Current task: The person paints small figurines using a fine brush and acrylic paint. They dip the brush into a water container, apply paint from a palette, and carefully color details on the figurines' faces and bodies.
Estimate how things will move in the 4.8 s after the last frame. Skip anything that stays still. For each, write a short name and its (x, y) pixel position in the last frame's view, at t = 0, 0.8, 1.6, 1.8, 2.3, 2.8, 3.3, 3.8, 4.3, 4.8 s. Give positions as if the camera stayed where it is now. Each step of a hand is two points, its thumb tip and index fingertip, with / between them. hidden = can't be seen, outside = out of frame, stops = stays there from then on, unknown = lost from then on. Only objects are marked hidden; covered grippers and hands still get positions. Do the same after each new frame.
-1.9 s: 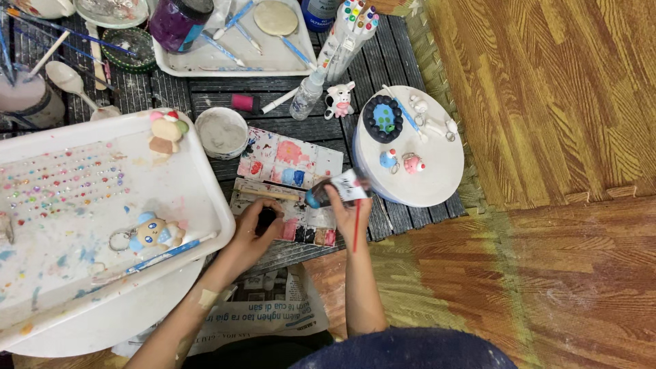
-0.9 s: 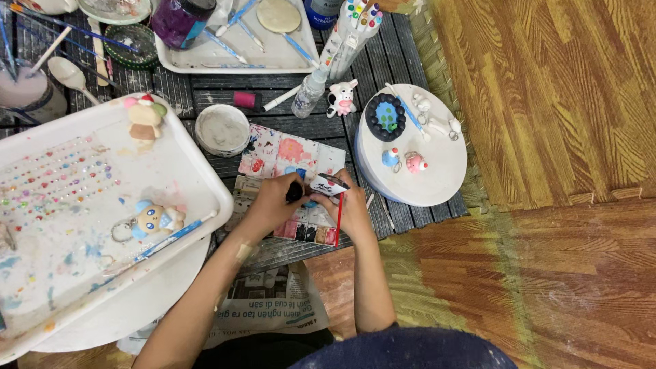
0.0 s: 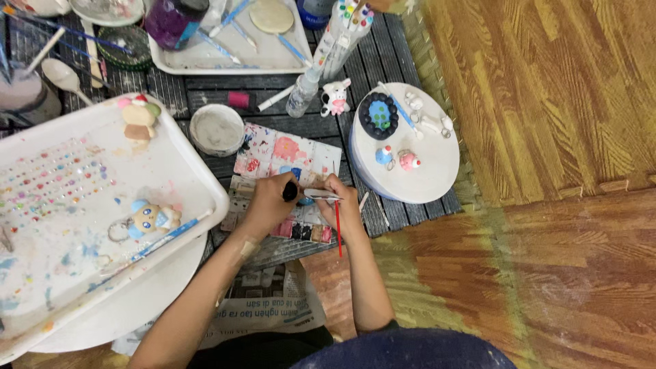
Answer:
black tube cap: (290, 191) (288, 190) (285, 191) (272, 196) (274, 198) (299, 202) (298, 203) (297, 201) (295, 197) (278, 199)
red fine paintbrush: (338, 222) (335, 216) (331, 215) (333, 214) (332, 214) (329, 213) (348, 199) (347, 190) (353, 190) (355, 194)
left hand: (302, 195)/(296, 190) (304, 197)/(296, 189) (300, 196)/(296, 187) (281, 193)/(281, 189) (280, 196)/(283, 188) (314, 213)/(299, 192) (313, 208)/(297, 195) (310, 205)/(298, 189) (309, 202)/(297, 188) (280, 196)/(287, 180)
right hand: (312, 196)/(327, 191) (307, 195)/(319, 186) (308, 197)/(322, 187) (308, 197)/(321, 184) (307, 197)/(318, 186) (307, 196)/(314, 177) (326, 181)/(332, 179) (327, 156)/(323, 167) (332, 155)/(324, 167) (328, 164)/(327, 172)

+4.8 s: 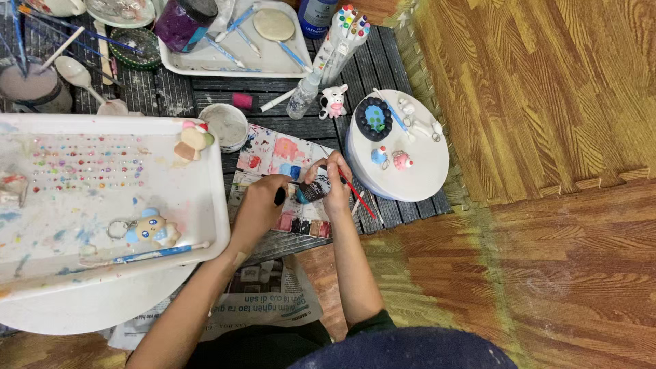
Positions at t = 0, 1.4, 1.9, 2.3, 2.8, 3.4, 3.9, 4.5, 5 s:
brown acrylic paint tube: (316, 186) (317, 186) (318, 187) (328, 183) (342, 187) (323, 196) (285, 212) (285, 213) (288, 227)
black tube cap: (280, 196) (255, 206) (251, 203) (250, 197) (293, 212) (289, 224) (250, 242) (239, 250) (240, 266)
red fine paintbrush: (355, 192) (349, 194) (349, 199) (362, 201) (382, 207) (374, 198) (342, 209) (339, 226) (345, 233)
left hand: (281, 193)/(289, 177) (263, 195)/(259, 193) (264, 194)/(254, 190) (265, 200)/(250, 187) (302, 225)/(289, 195) (281, 221)/(301, 217) (266, 253)/(248, 217) (254, 252)/(235, 226) (258, 268)/(241, 238)
right hand: (329, 163)/(327, 171) (324, 163)/(324, 168) (325, 168)/(327, 170) (345, 164)/(334, 165) (377, 164)/(357, 165) (359, 155)/(340, 170) (326, 161)/(306, 173) (327, 175)/(302, 180) (336, 182)/(315, 190)

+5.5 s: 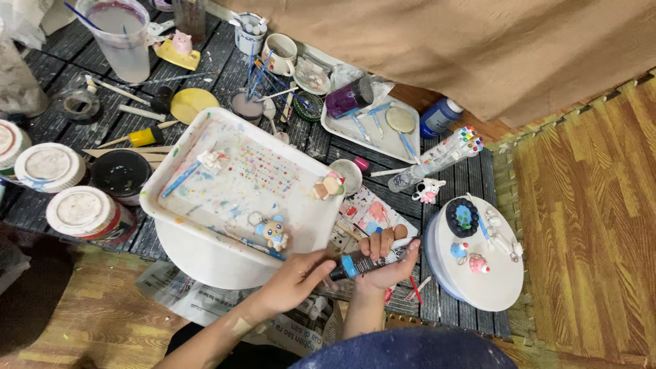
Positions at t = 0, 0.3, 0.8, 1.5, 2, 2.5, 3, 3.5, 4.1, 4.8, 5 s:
brown acrylic paint tube: (371, 259) (378, 255) (353, 257) (212, 180) (214, 172) stops
black tube cap: (336, 271) (342, 261) (319, 264) (181, 199) (198, 184) stops
red fine paintbrush: (413, 284) (417, 286) (401, 282) (403, 290) (414, 263) (402, 260) (401, 260) (422, 269) (342, 280) (354, 257) (358, 260)
blue-eared figurine keychain: (273, 233) (273, 233) (273, 233) (273, 233) (273, 233) (273, 233) (273, 233) (259, 226) (276, 213) (290, 210) (293, 211)
left hand: (337, 268)/(341, 266) (344, 278)/(338, 247) (321, 286)/(320, 254) (188, 204)/(171, 198) (234, 229)/(238, 211) (239, 229)/(252, 199) (246, 235)/(274, 202) (248, 241)/(268, 210) (271, 234)/(268, 199) (294, 227)/(278, 193) (297, 229)/(282, 194)
right hand: (419, 243)/(399, 240) (424, 243)/(404, 240) (403, 243)/(379, 242) (394, 267)/(394, 264) (389, 256)/(391, 260) (381, 256)/(385, 258) (383, 255)/(387, 256) (393, 257)/(395, 257) (329, 245)/(333, 243) (336, 241)/(324, 236) (334, 243)/(322, 240)

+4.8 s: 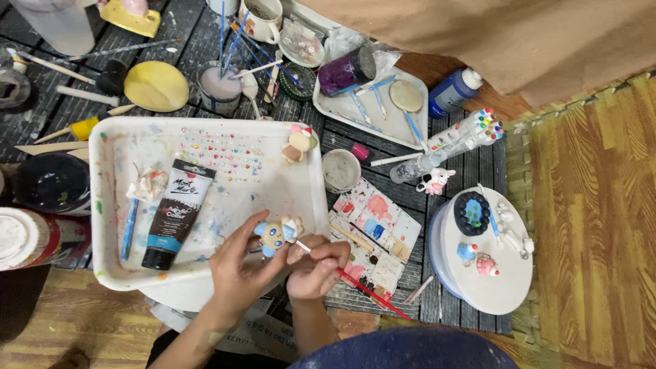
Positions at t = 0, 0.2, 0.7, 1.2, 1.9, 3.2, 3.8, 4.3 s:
red fine paintbrush: (353, 280) (357, 283) (371, 239) (361, 238) (356, 233) (400, 213) (390, 212) (355, 210)
blue-eared figurine keychain: (277, 234) (280, 234) (273, 238) (264, 239) (263, 243) (265, 232) (261, 226) (260, 237)
large paint-stained white tray: (208, 199) (216, 199) (211, 185) stops
left hand: (284, 247)/(264, 210) (288, 248)/(268, 211) (278, 261)/(268, 211) (273, 261)/(266, 211) (271, 276)/(268, 211) (264, 257)/(258, 210) (266, 250)/(255, 201) (273, 263)/(263, 210)
right hand: (332, 263)/(319, 253) (329, 264)/(316, 257) (328, 235)/(319, 240) (322, 238)/(314, 238) (329, 228)/(325, 231) (374, 202)/(375, 201) (363, 204)/(351, 202) (321, 218)/(312, 222)

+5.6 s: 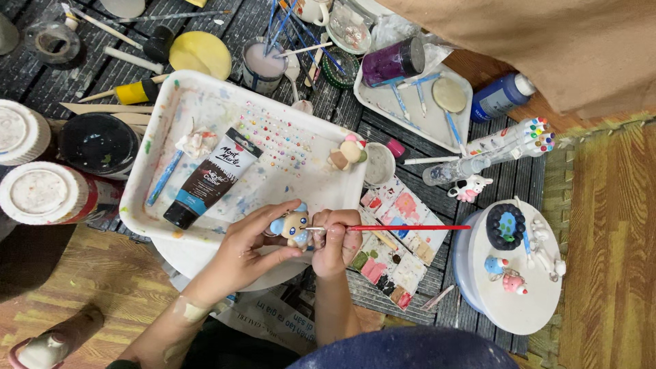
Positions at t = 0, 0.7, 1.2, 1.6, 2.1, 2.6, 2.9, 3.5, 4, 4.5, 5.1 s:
red fine paintbrush: (387, 228) (387, 229) (387, 229) (395, 229) (391, 239) (385, 249) (390, 241) (381, 257) (376, 261) stops
left hand: (298, 255)/(298, 203) (297, 255)/(298, 203) (298, 256)/(299, 205) (298, 255)/(295, 206) (301, 251)/(287, 206) (291, 239)/(282, 197) (281, 234)/(285, 186) (280, 231)/(292, 192) (280, 231)/(295, 202) stops
right hand: (338, 227)/(328, 226) (336, 229)/(328, 227) (338, 229)/(329, 226) (361, 229)/(346, 228) (347, 233)/(338, 230) (346, 236)/(339, 229) (358, 224)/(349, 216) (356, 244)/(347, 235) (332, 238)/(323, 233) stops

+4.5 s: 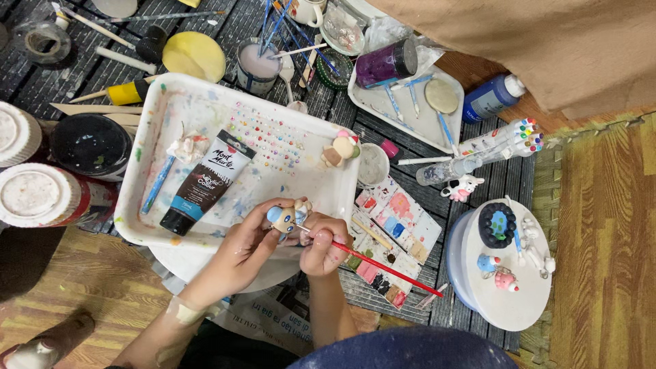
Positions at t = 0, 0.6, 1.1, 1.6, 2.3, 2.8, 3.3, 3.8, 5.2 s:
red fine paintbrush: (369, 260) (370, 257) (371, 257) (374, 256) (384, 251) (385, 238) (372, 226) (369, 235) (368, 235)
left hand: (277, 232)/(291, 203) (278, 232)/(292, 204) (280, 232)/(292, 204) (278, 233)/(293, 203) (277, 232)/(290, 203) (276, 231)/(285, 190) (290, 259)/(290, 192) (294, 254)/(289, 193) (293, 252)/(289, 196)
right hand: (325, 235)/(315, 232) (327, 234)/(317, 233) (327, 232)/(319, 232) (329, 232)/(320, 233) (355, 235)/(339, 235) (360, 228)/(340, 231) (340, 218)/(328, 229) (332, 227)/(322, 230) (328, 225)/(319, 230)

